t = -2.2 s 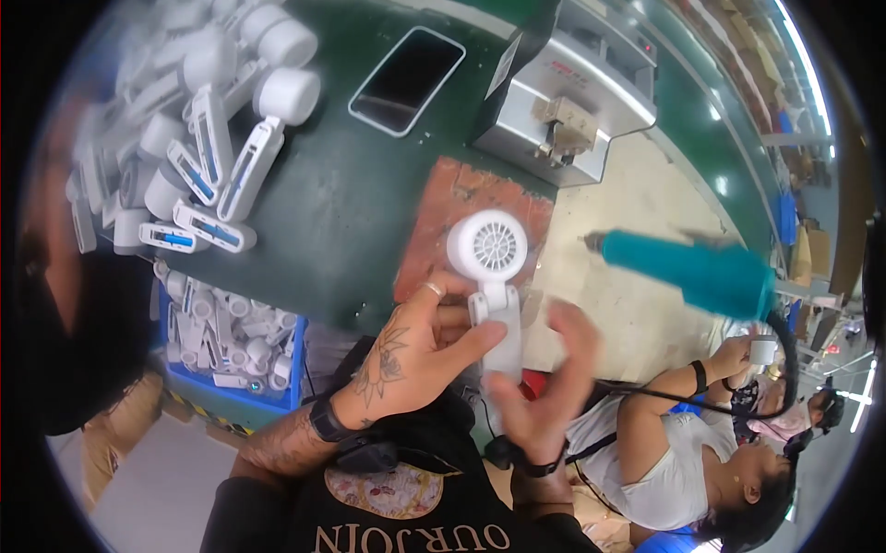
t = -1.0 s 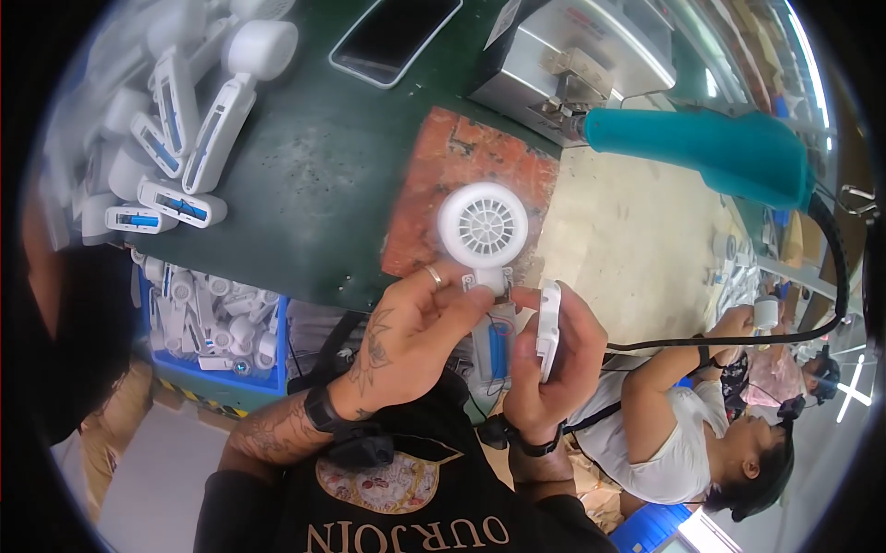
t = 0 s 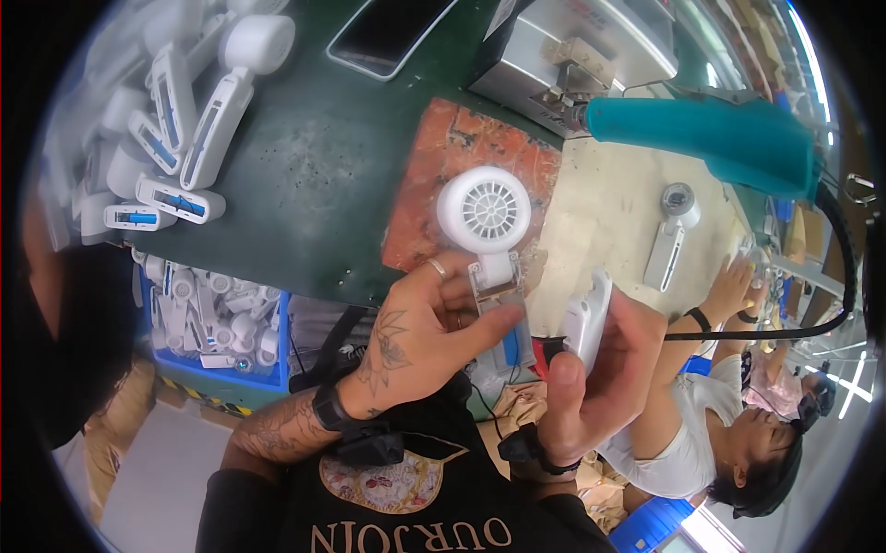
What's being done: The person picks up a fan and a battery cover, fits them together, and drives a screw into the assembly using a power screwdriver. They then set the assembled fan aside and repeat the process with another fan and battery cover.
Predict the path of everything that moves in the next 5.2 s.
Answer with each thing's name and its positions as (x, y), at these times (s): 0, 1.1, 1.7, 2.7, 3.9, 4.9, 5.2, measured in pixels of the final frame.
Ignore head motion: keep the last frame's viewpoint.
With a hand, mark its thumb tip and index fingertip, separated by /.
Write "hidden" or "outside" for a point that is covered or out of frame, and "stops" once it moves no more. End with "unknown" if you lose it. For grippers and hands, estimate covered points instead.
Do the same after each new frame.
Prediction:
white handheld fan: (491, 260) (485, 264) (423, 248) (498, 217) (537, 226) (543, 217) (541, 214)
white battery cover: (587, 325) (503, 321) (452, 315) hidden hidden hidden hidden
teal power screwdriver: (706, 138) (706, 138) (706, 138) (713, 139) (744, 289) (785, 250) (776, 109)
left hand: (510, 308)/(505, 264) (495, 304)/(500, 262) (424, 271)/(448, 230) (472, 248)/(492, 202) (518, 251)/(530, 210) (523, 222)/(518, 186) (523, 237)/(558, 186)
right hand: (559, 358)/(613, 290) (481, 328)/(532, 272) (472, 349)/(475, 322) (665, 121)/(682, 90) (750, 366)/(694, 206) (816, 286)/(734, 156) (785, 85)/(688, 33)

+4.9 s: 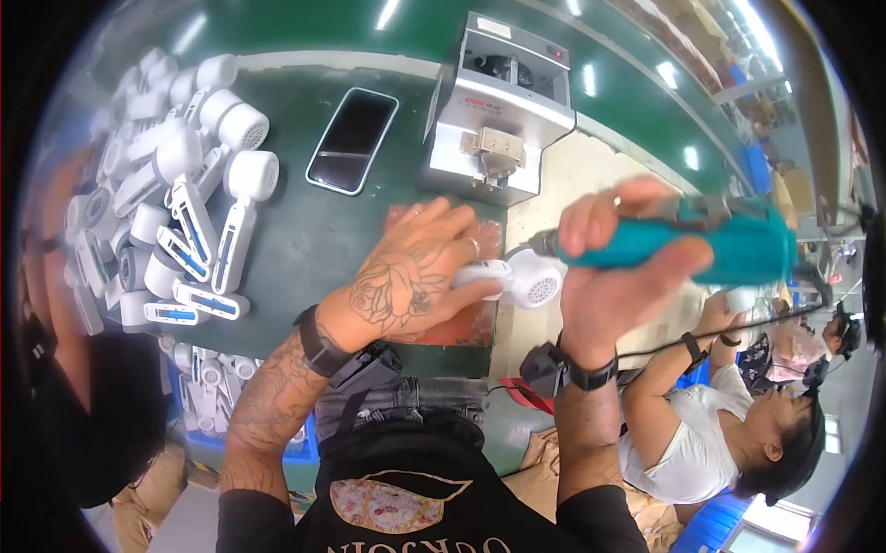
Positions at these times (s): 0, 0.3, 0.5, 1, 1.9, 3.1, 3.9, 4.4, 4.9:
white handheld fan: (496, 278) (492, 276) (484, 272) (494, 273) (495, 269) (500, 262) (495, 265) (495, 265) (518, 291)
teal power screwdriver: (671, 246) (634, 127) (599, 111) (640, 227) (625, 216) (625, 118) (640, 255) (622, 254) (664, 366)
left hand: (480, 286)/(471, 257) (482, 298)/(501, 251) (483, 295)/(494, 243) (480, 287)/(492, 242) (480, 277)/(486, 242) (474, 286)/(501, 250) (464, 274)/(495, 238) (468, 276)/(496, 241) (485, 323)/(498, 293)
right hand: (719, 261)/(617, 184) (632, 103)/(559, 91) (583, 90)/(534, 97) (663, 238)/(576, 185) (614, 182)/(563, 193) (624, 72)/(567, 81) (663, 271)/(577, 207) (616, 254)/(559, 234) (694, 393)/(653, 331)

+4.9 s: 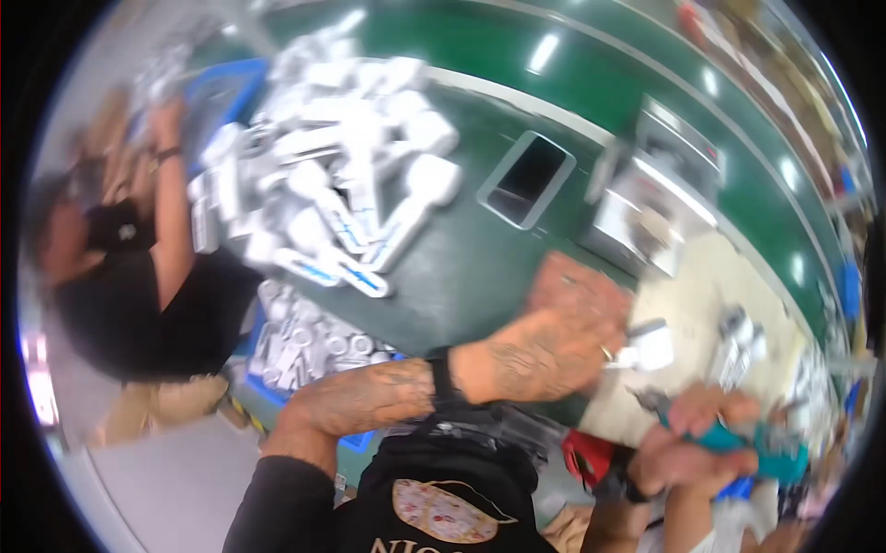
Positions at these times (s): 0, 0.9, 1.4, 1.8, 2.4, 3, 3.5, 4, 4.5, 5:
teal power screwdriver: (730, 440) (703, 491) (703, 493) (718, 436) (782, 360) (733, 212) (747, 299) (736, 291) (743, 225) (744, 318)
white handheld fan: (727, 346) (727, 346) (719, 330) (704, 333) (623, 319) stops
left hand: (593, 372)/(614, 347) (708, 362)/(699, 334) (724, 346)/(708, 313) (693, 341)/(693, 316) (607, 317)/(622, 290) (601, 333)/(620, 297) (601, 334)/(611, 300) (603, 328)/(620, 289) stops
right hand: (745, 470)/(729, 409) (671, 510)/(676, 446) (680, 510)/(681, 454) (703, 445)/(694, 396) (802, 372)/(765, 301) (714, 189)/(682, 189) (746, 289)/(705, 261) (723, 278)/(687, 273) (728, 194)/(697, 192) (747, 316)/(703, 277)

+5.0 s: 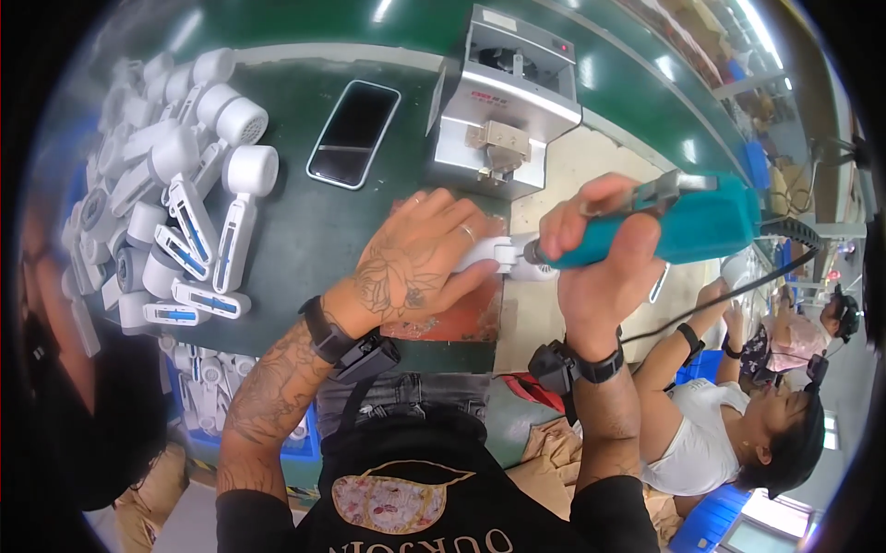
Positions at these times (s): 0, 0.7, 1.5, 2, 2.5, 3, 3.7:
teal power screwdriver: (651, 228) (638, 243) (666, 374) (667, 421) (664, 358) (680, 321) (656, 287)
white handheld fan: (654, 257) (654, 257) (654, 257) (655, 245) (614, 247) (512, 270) (504, 278)
left hand: (487, 267)/(493, 229) (486, 264)/(491, 231) (153, 158)/(172, 126) (657, 270)/(638, 243) (606, 259)/(603, 238) (489, 286)/(500, 257) (492, 301)/(497, 261)
right hand: (654, 229)/(585, 189) (610, 250)/(569, 230) (672, 399)/(631, 342) (649, 454)/(625, 384) (647, 369)/(627, 322) (690, 346)/(628, 266) (677, 311)/(599, 230)

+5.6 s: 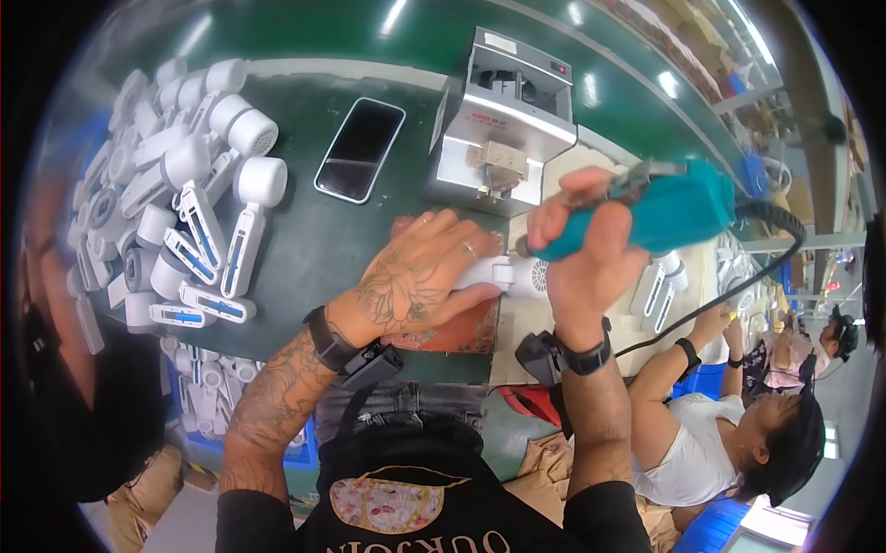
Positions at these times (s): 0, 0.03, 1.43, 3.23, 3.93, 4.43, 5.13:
teal power screwdriver: (637, 214) (638, 223) (589, 134) (655, 383) (646, 434) (644, 406) (638, 301)
white handheld fan: (653, 281) (653, 281) (653, 281) (653, 281) (612, 229) (596, 232) (504, 280)
left hand: (483, 291)/(488, 248) (485, 291)/(489, 247) (475, 284)/(484, 249) (115, 186)/(100, 173) (628, 212)/(615, 206) (611, 252)/(579, 234) (494, 293)/(495, 266)
right hand: (612, 204)/(562, 178) (618, 224)/(566, 188) (559, 116)/(532, 127) (650, 405)/(613, 346) (623, 455)/(609, 401) (623, 428)/(601, 375) (622, 300)/(599, 271)

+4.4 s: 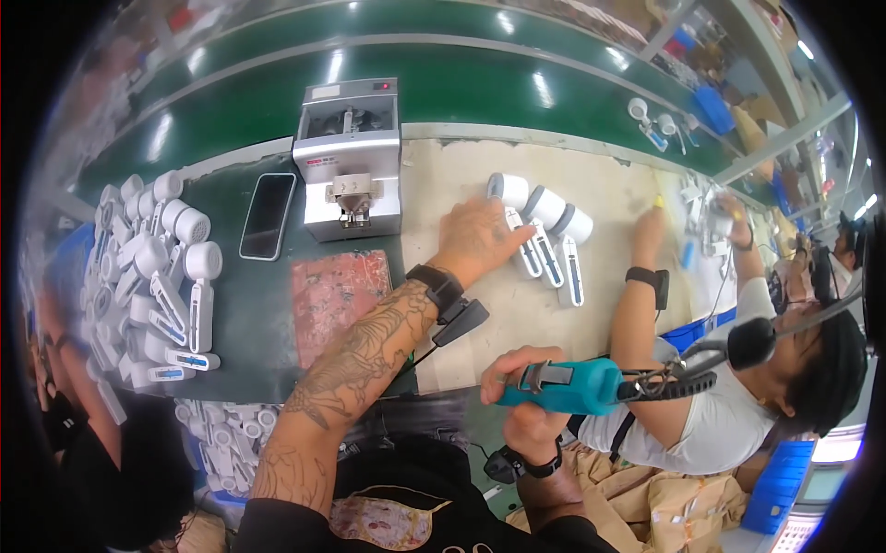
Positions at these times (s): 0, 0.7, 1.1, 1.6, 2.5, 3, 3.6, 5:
teal power screwdriver: (561, 386) (515, 270) (427, 143) (376, 136) (420, 200) (379, 128) (425, 228) (509, 362)
white handheld fan: (514, 218) (355, 285) (339, 289) (332, 283) (339, 283) (319, 289) (325, 281) hidden
left hand: (530, 232)/(497, 226) (383, 304)/(380, 280) (383, 302)/(386, 264) (383, 310)/(381, 268) (388, 306)/(381, 266) (372, 297)/(379, 263) (370, 296)/(373, 263) (95, 265)/(93, 247)
right hand: (520, 415)/(507, 361) (478, 274)/(477, 254) (394, 131)/(382, 140) (338, 135)/(347, 152) (379, 205)/(384, 216) (342, 123)/(345, 140) (388, 240)/(387, 225) (464, 398)/(444, 345)

